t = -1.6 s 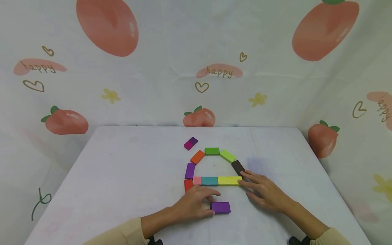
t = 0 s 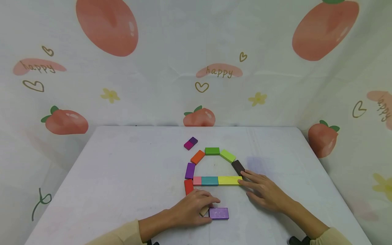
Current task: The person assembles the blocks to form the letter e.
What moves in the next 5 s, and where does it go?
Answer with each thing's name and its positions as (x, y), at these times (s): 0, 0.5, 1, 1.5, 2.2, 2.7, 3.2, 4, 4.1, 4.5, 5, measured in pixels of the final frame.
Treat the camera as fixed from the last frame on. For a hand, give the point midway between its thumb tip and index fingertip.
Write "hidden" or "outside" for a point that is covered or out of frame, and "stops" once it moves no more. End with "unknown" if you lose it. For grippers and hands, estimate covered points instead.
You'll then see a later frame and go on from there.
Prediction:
small magenta square block: (189, 146) (189, 146) (189, 146) (189, 146) (188, 144) (188, 146) (194, 152) (225, 186) (228, 190) (234, 204) (235, 211)
left hand: (215, 214) (215, 214) (213, 201) (192, 152) (188, 140) (187, 142) (194, 150) (227, 184) (230, 188) (238, 203) (238, 210)

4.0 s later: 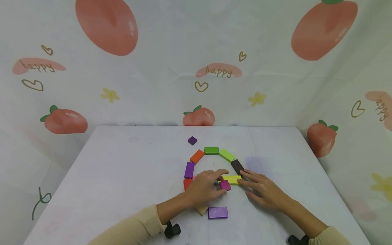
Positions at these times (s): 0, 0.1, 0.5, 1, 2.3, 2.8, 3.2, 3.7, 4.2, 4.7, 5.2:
small magenta square block: (225, 185) (227, 189) (233, 204) (234, 210) stops
left hand: (227, 183) (229, 188) (237, 202) (237, 209) (237, 211) (236, 211) (231, 194) (206, 149) (189, 139) stops

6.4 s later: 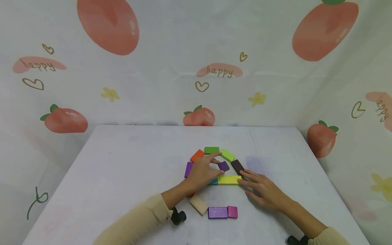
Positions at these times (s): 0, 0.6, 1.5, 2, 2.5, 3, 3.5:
small dark purple square block: (224, 166) (238, 191) (247, 211) (245, 213) (245, 213) (243, 212) hidden
left hand: (222, 163) (238, 188) (249, 208) stops

